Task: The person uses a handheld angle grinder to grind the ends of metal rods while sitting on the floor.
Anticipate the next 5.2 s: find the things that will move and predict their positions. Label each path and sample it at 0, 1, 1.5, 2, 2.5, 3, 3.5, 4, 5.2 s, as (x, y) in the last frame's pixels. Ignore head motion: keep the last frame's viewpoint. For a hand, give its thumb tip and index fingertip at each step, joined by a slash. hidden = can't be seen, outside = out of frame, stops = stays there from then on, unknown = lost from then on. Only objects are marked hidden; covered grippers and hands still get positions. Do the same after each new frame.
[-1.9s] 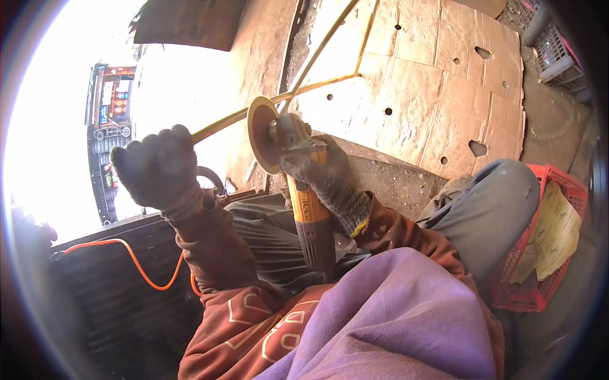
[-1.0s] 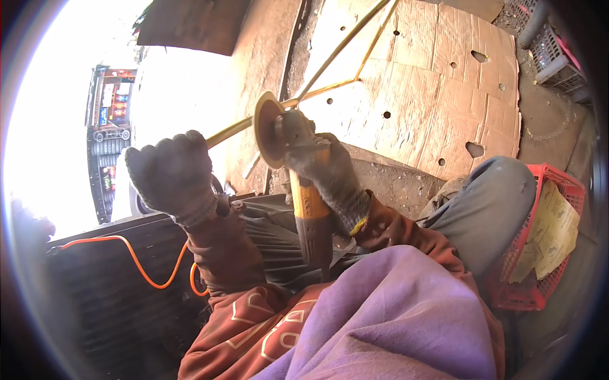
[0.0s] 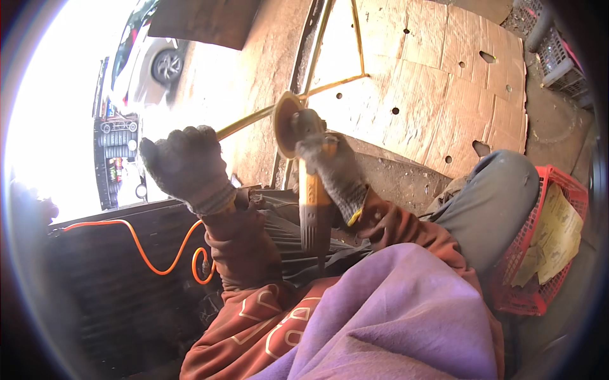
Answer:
yellow and black angle grinder: (312, 173) (314, 169) (318, 171) (318, 172) (324, 165) (302, 189) (300, 191) (302, 188) (318, 170)
left hand: (146, 145)/(172, 164) (155, 143)/(168, 150) (153, 155)/(176, 172) (157, 160)/(176, 173) (160, 160)/(179, 173) (160, 163)/(181, 172) (155, 148)/(177, 158) (156, 148)/(180, 164) (158, 158)/(178, 180)
right hand: (303, 148)/(303, 142) (306, 143)/(303, 137) (306, 147)/(307, 139) (305, 151)/(311, 144) (319, 137)/(317, 133) (286, 171)/(299, 151) (287, 164)/(295, 146) (292, 164)/(300, 143) (313, 142)/(308, 139)

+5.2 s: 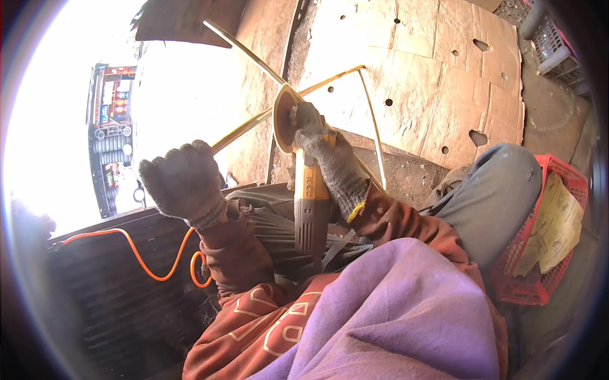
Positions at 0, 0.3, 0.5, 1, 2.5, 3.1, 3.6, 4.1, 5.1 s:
yellow and black angle grinder: (310, 168) (296, 186) (308, 173) (305, 174) (300, 173) (309, 167) (312, 164) (316, 163) (312, 167)
welded gold metal rod frame: (297, 96) (294, 95) (295, 95) (292, 90) (298, 74) (299, 82) (298, 83) (295, 87) (291, 89)
left hand: (148, 167)/(169, 187) (151, 167)/(163, 173) (152, 166)/(163, 170) (146, 152)/(168, 162) (163, 101)/(170, 112) (130, 130)/(162, 145) (140, 128)/(159, 141) (154, 146)/(169, 162) (133, 150)/(158, 157)
right hand: (303, 139)/(298, 137) (287, 157)/(287, 153) (297, 146)/(294, 145) (292, 146)/(294, 143) (293, 136)/(291, 133) (299, 139)/(299, 131) (302, 136)/(300, 131) (302, 139)/(306, 134) (294, 145)/(298, 139)

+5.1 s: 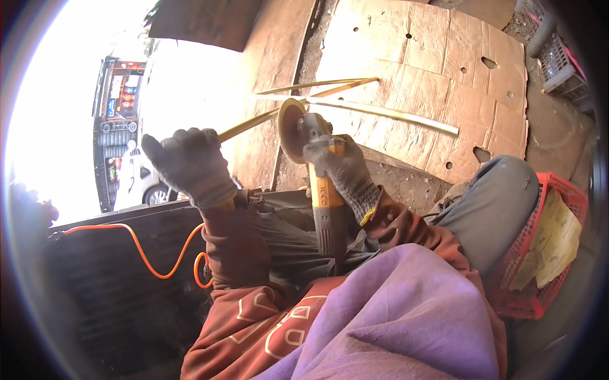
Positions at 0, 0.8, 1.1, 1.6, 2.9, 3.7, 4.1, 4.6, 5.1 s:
yellow and black angle grinder: (323, 176) (310, 188) (312, 188) (325, 178) (328, 177) (327, 178) (316, 188) (318, 186) (322, 181)
welded gold metal rod frame: (308, 99) (312, 102) (311, 102) (310, 102) (324, 100) (322, 104) (321, 104) (318, 87) (327, 100)
left hand: (147, 145)/(172, 154) (155, 147)/(177, 158) (165, 155)/(172, 151) (160, 147)/(181, 160) (169, 135)/(203, 157) (167, 140)/(201, 164) (192, 140)/(203, 149) (160, 108)/(179, 124) (166, 141)/(195, 159)
right hand: (307, 153)/(311, 147) (296, 171)/(310, 151) (299, 166)/(311, 150) (317, 153)/(317, 150) (325, 149)/(320, 145) (318, 149)/(318, 143) (307, 160)/(312, 149) (313, 158)/(316, 147) (319, 151)/(316, 146)

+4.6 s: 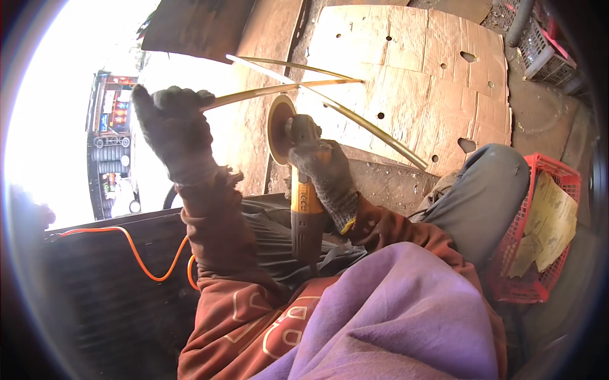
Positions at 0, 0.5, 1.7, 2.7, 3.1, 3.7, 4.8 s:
yellow and black angle grinder: (304, 181) (309, 177) (308, 184) (371, 147) (359, 170) (367, 168) (343, 147)
welded gold metal rod frame: (299, 85) (306, 95) (311, 99) (238, 113) (239, 115) (229, 115) (259, 102)
left hand: (156, 108)/(172, 123) (160, 136)/(187, 153) (168, 149)/(204, 179) (146, 76)/(169, 79) (141, 100)/(152, 85) (134, 101)/(152, 89) (149, 107)/(169, 123)
right hand: (298, 154)/(301, 145) (303, 149)/(301, 144) (303, 156)/(302, 146) (349, 143)/(363, 103) (341, 178)/(357, 141) (349, 176)/(365, 143) (321, 137)/(336, 120)

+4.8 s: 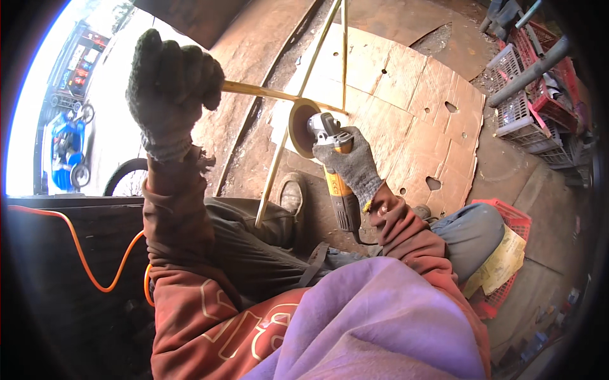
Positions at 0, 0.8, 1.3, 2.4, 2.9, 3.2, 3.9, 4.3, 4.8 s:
yellow and black angle grinder: (333, 166) (329, 179) (306, 190) (312, 188) (310, 189) (304, 194) (311, 188) (301, 197) (301, 201)
welded gold metal rod frame: (299, 99) (332, 105) (313, 110) (313, 113) (307, 111) (306, 113) (308, 113) (310, 116) (310, 118)
left hand: (155, 51)/(172, 84) (168, 27)/(192, 78) (143, 72)/(170, 107) (130, 97)/(167, 137) (126, 99)/(161, 136) (129, 99)/(162, 139) (131, 104)/(162, 138) (128, 106)/(168, 144) (128, 114)/(168, 148)
right hand: (316, 151)/(330, 138) (327, 149)/(326, 147) (298, 166)/(306, 153) (299, 167)/(309, 154) (298, 170)/(307, 155) (294, 173)/(304, 157) (300, 166)/(308, 155) (288, 178)/(300, 159) (288, 182)/(298, 157)

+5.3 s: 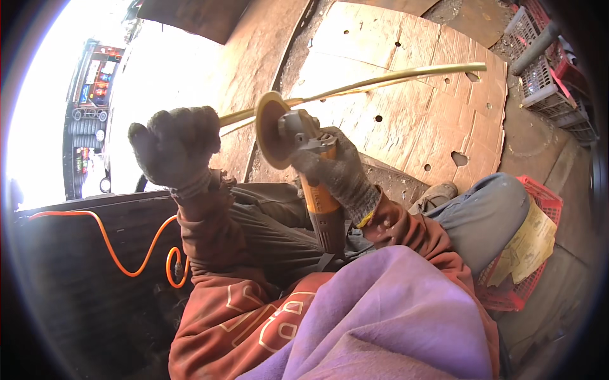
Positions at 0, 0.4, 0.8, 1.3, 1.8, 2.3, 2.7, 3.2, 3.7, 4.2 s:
yellow and black angle grinder: (313, 178) (308, 180) (323, 173) (305, 183) (309, 181) (316, 173) (316, 176) (388, 145) (360, 158) (350, 147)
welded gold metal rod frame: (304, 101) (301, 99) (304, 99) (303, 100) (309, 100) (311, 100) (304, 103) (230, 106) (218, 113) (229, 113)
left hand: (132, 127)/(170, 152) (134, 125)/(173, 148) (134, 126)/(173, 148) (133, 129)/(174, 151) (139, 130)/(175, 151) (140, 129)/(172, 159) (146, 127)/(171, 150) (133, 59)/(147, 62) (150, 87)/(167, 103) (120, 100)/(143, 122)
right hand: (301, 157)/(310, 141) (296, 161)/(307, 144) (311, 147)/(321, 141) (294, 164)/(301, 149) (300, 159)/(304, 149) (308, 149)/(312, 140) (307, 151)/(310, 142) (365, 140)/(381, 107) (335, 164)/(353, 127) (326, 141)/(342, 116)

